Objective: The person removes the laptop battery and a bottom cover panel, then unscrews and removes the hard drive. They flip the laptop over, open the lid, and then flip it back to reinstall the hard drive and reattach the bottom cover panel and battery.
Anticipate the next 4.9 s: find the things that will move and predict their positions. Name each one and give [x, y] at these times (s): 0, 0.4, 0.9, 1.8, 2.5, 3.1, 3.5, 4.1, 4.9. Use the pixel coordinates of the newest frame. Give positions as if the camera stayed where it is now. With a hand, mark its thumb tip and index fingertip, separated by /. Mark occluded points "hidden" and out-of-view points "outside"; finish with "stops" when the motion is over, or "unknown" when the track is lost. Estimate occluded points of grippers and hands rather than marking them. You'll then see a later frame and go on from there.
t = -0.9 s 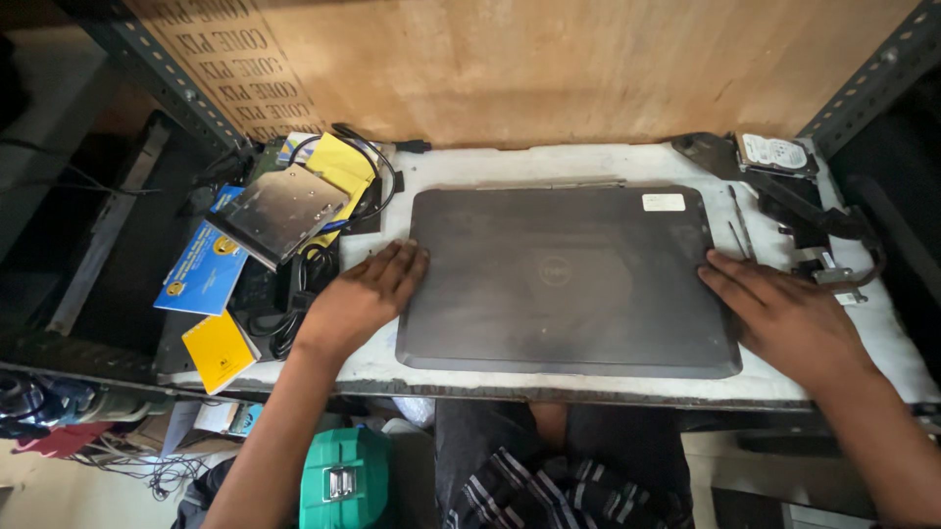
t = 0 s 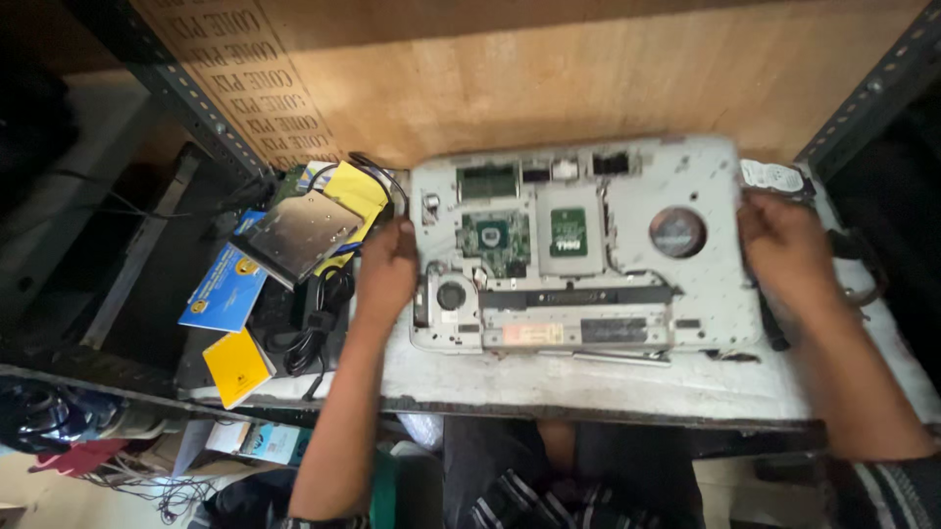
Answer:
Dell laptop: [576, 247] [572, 269] stops
long black plastic cover panel: [781, 198] [781, 198] [781, 198] [781, 198] [781, 198] [778, 200] [770, 214] [865, 249] [724, 265]
left hand: [407, 224]/[418, 227] [425, 226]/[425, 249] [436, 230]/[420, 256] [441, 228]/[424, 261] [439, 229]/[418, 237] [436, 237]/[419, 242] [435, 235]/[413, 241] [428, 228]/[408, 217] [436, 231]/[418, 222]
right hand: [743, 212]/[737, 203] [712, 227]/[710, 221] [699, 220]/[712, 215] [688, 232]/[735, 253] [842, 195]/[861, 205] [809, 228]/[823, 218] [834, 239]/[841, 230] outside [663, 172]/[726, 183]

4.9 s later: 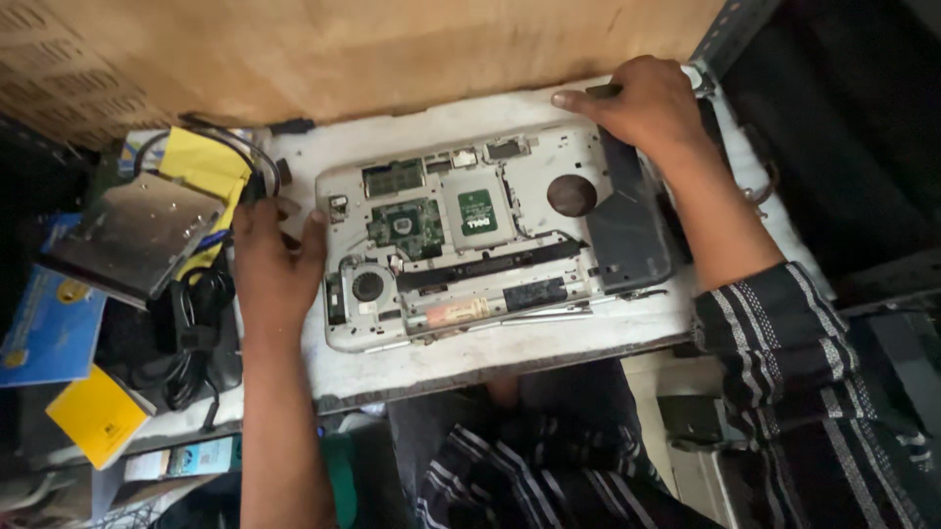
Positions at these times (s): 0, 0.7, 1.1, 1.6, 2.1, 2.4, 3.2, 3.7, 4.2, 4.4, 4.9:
long black plastic cover panel: [629, 198] [628, 209] [622, 221] [624, 219] [617, 216] [622, 217] [671, 181] [625, 203] [607, 208] [609, 209] [598, 202]
left hand: [318, 219]/[293, 213] [307, 220]/[287, 212] [308, 221]/[286, 211] [309, 223]/[287, 213] [313, 224]/[292, 215] [319, 228]/[298, 216] [328, 226]/[314, 216] stops
right hand: [557, 110]/[620, 112] [567, 118]/[622, 123] [570, 150]/[613, 111] [595, 305]/[632, 214] [603, 308]/[625, 232] [629, 309]/[633, 232] [719, 235]/[681, 208] [638, 301]/[636, 232] [620, 302]/[608, 256] [624, 304]/[610, 264] [600, 266]/[601, 239]

